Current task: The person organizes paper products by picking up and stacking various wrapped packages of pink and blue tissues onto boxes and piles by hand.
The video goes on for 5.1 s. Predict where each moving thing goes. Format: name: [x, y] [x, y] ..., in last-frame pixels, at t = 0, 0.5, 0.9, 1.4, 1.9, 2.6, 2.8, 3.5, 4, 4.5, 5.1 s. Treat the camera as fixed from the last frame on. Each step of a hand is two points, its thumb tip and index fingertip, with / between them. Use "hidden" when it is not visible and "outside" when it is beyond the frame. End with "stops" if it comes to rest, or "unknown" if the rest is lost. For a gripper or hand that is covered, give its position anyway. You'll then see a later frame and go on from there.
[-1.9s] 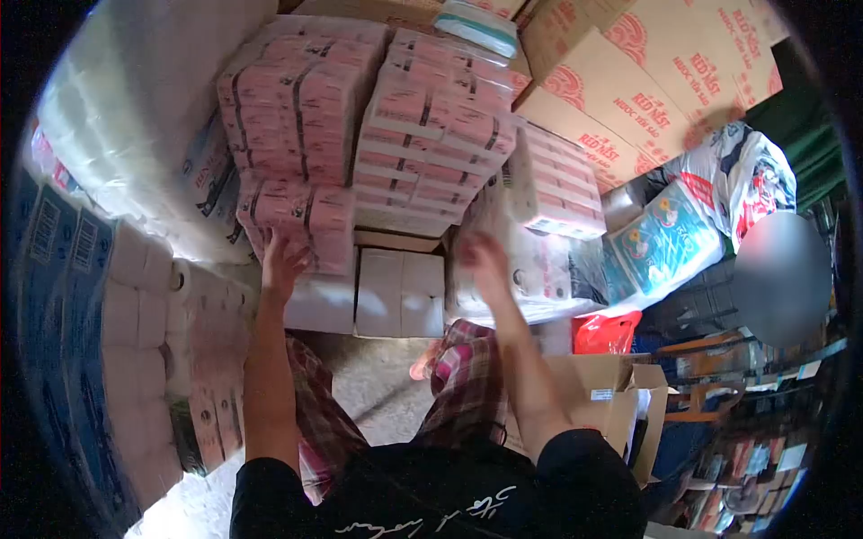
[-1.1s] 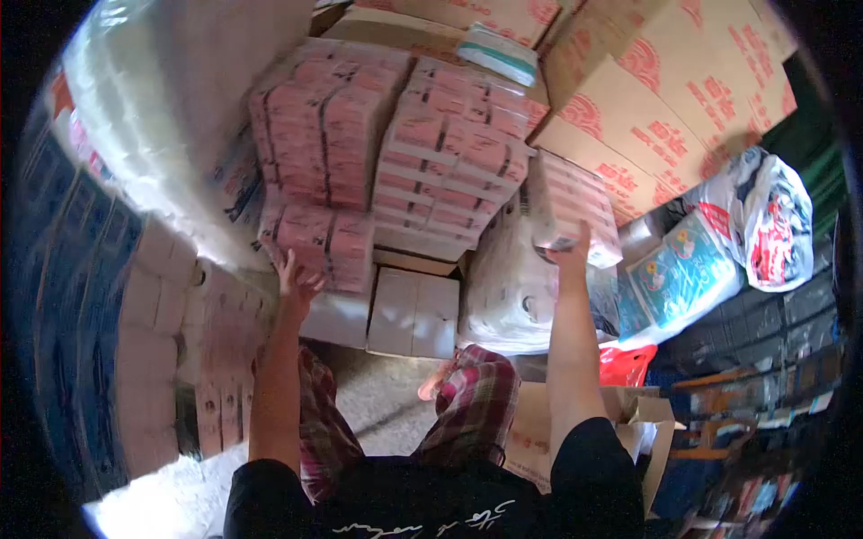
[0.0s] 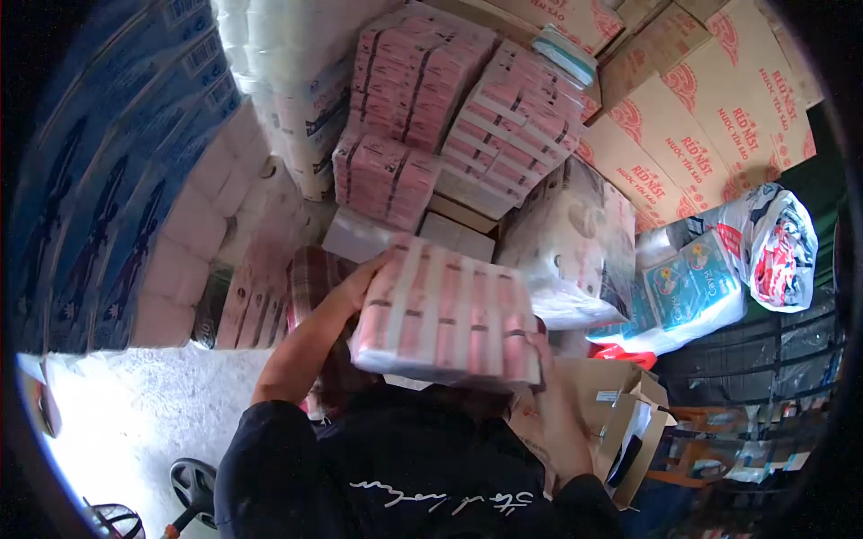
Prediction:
pink tissue pack: [445, 317] [376, 249] [375, 210] [387, 180] [382, 169] [382, 173] [381, 170] [379, 166] [380, 173] [371, 174] [371, 174]
left hand: [386, 246]/[411, 257] [323, 209]/[328, 208] [327, 173]/[328, 178] [328, 155]/[339, 161] [339, 176]/[334, 173] [347, 175]/[329, 176] [348, 193]/[325, 171] [368, 183]/[326, 169] [366, 183]/[327, 168] [337, 191]/[336, 185] unknown
right hand: [529, 335]/[516, 325] [457, 237]/[444, 246] [464, 268]/[455, 270] [411, 228]/[424, 211] [409, 200]/[407, 200] [412, 202]/[423, 194] [405, 197]/[420, 184] [402, 201]/[412, 170] [409, 214]/[421, 178] [410, 225]/[426, 189] [258, 69]/[269, 56]

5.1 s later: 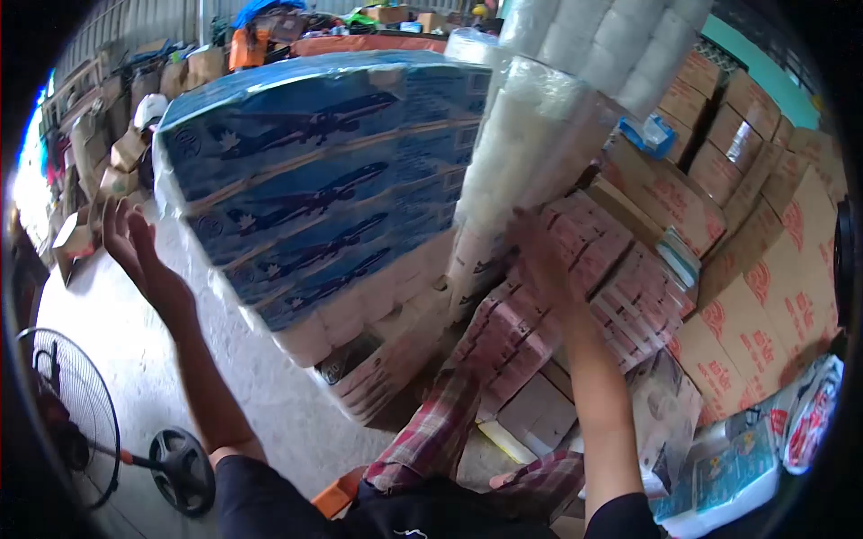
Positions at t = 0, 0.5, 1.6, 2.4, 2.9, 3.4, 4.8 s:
blue airplane toilet paper pack: [307, 119] [302, 125] [439, 245] [680, 414] [689, 425] [685, 412] [677, 402]
left hand: [134, 218]/[119, 203] [154, 209]/[166, 191] [231, 247]/[241, 214] [676, 417]/[664, 405] [661, 440]/[652, 433] [584, 442]/[578, 437] [241, 245]/[192, 229]
right hand: [515, 227]/[512, 216] [494, 88]/[490, 101] [655, 317]/[619, 300] [641, 508]/[638, 486] [657, 475]/[653, 466] [663, 447]/[652, 444] [498, 155]/[493, 168]

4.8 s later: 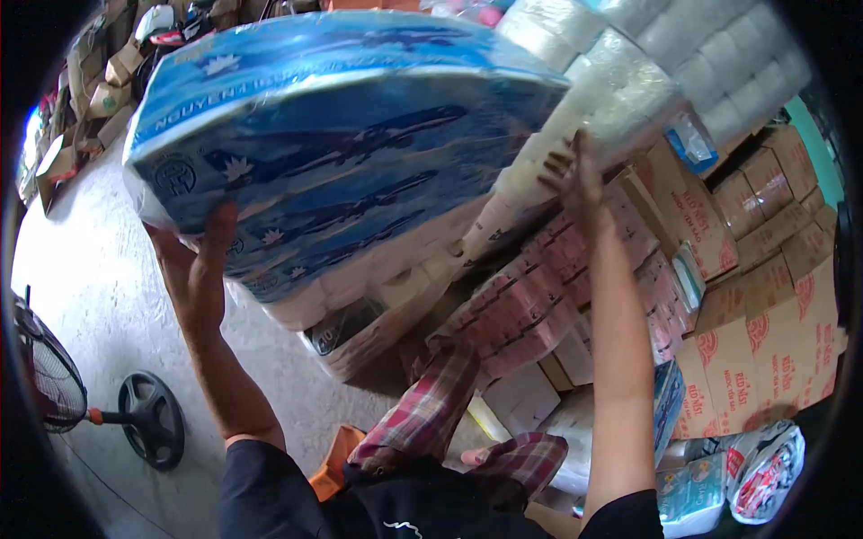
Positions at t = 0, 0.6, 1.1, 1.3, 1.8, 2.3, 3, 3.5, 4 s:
blue airplane toilet paper pack: [337, 121] [347, 140] [334, 194] [373, 220] [636, 353] [690, 450] [679, 433] [676, 426] [676, 426]
left hand: [227, 204]/[156, 171] [181, 229]/[147, 205] [145, 250]/[103, 217] [157, 291]/[109, 242] [660, 342]/[646, 291] [673, 445]/[667, 433] [569, 449]/[565, 446] [498, 368]/[494, 358] [279, 285]/[203, 282]
right hand: [584, 135]/[561, 143] [652, 156]/[581, 144] [581, 280]/[532, 261] [589, 345]/[546, 329] [653, 472]/[646, 452] [656, 519]/[659, 500] [667, 476]/[650, 496] [648, 481]/[641, 478] [611, 425]/[612, 419]

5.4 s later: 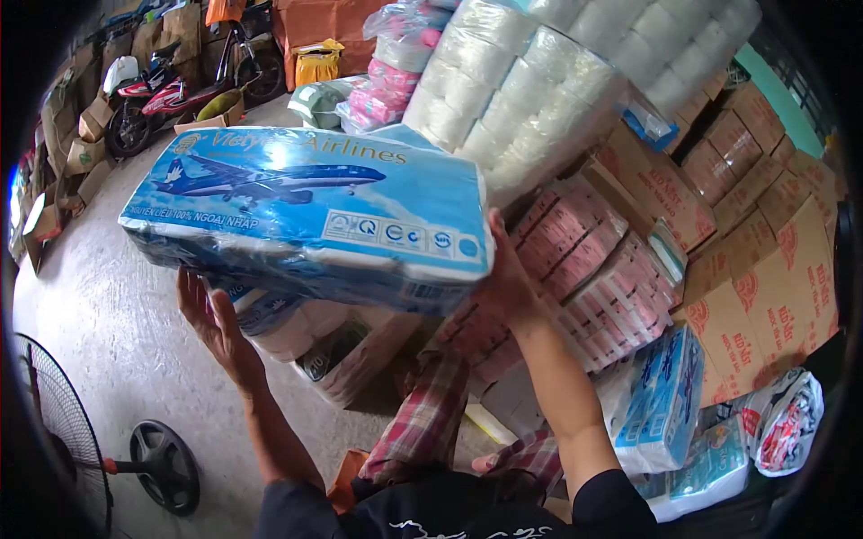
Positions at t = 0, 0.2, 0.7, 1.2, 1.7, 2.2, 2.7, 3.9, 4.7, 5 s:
blue airplane toilet paper pack: [307, 213] [308, 213] [338, 253] [488, 303] [687, 408] [712, 417] [707, 404] [701, 373] [699, 383] [699, 383]
left hand: [218, 293]/[185, 268] [244, 284]/[200, 261] [294, 352]/[306, 314] [464, 423]/[446, 374] [671, 443]/[666, 399] [682, 445]/[673, 423] [444, 481]/[439, 470] [471, 480]/[456, 481] [494, 334]/[494, 320] [252, 268]/[210, 258]
right hand: [505, 209]/[449, 212] [492, 213]/[438, 216] [461, 392]/[424, 375] [568, 456]/[558, 443] [654, 504]/[651, 487] [704, 469]/[698, 452] [709, 453]/[690, 449] [706, 396]/[712, 397] [703, 396]/[711, 397] [701, 388]/[710, 383]

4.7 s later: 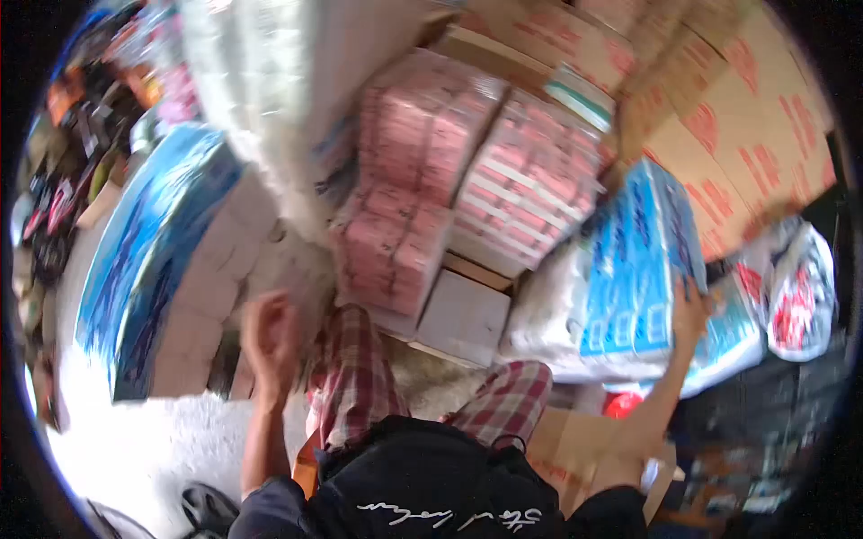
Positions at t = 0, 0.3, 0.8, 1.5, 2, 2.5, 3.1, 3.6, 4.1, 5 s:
blue airplane toilet paper pack: [155, 256] [155, 256] [151, 263] [188, 302] [276, 317] [545, 231] [684, 268] [687, 260] [685, 257] [697, 247]
blue airplane toilet paper pack: [196, 290] [196, 290] [196, 290] [196, 290] [196, 290] [196, 290] [196, 290] [196, 290] [196, 290] [178, 269]
left hand: [290, 319]/[283, 303] [90, 370]/[74, 377] [103, 389]/[99, 366] [165, 435]/[175, 403] [131, 389]/[142, 370] [344, 97]/[405, 108] [714, 247]/[680, 213] [704, 371]/[705, 294] [681, 349]/[681, 299] [139, 366]/[122, 379]
right hand: [678, 281]/[690, 277] [669, 276]/[682, 265] [343, 295]/[336, 275] [210, 348]/[205, 350] [483, 243]/[434, 232] [689, 389]/[677, 366] [730, 371]/[726, 368] [686, 360]/[692, 355] [683, 346]/[732, 354] [626, 303]/[651, 299]

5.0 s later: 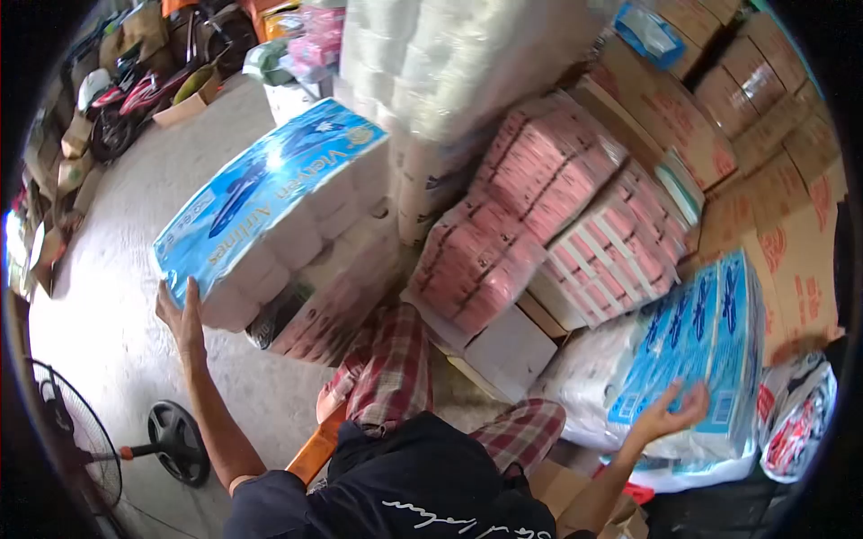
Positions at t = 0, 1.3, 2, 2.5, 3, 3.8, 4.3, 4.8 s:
blue airplane toilet paper pack: [267, 202] [330, 268] [504, 277] [713, 333] [773, 401] [767, 380] [764, 356] [768, 359]
left hand: [187, 279]/[159, 283] [264, 318]/[304, 303] [413, 302]/[430, 294] [695, 332]/[693, 323] [790, 344]/[776, 317] [705, 390]/[713, 344] [325, 214]/[307, 187] [194, 276]/[199, 266]
right hand: [679, 381]/[699, 383] [421, 358]/[415, 312] [581, 428]/[581, 379] [602, 498]/[619, 468] [748, 490]/[746, 462] [744, 441]/[734, 443] stops

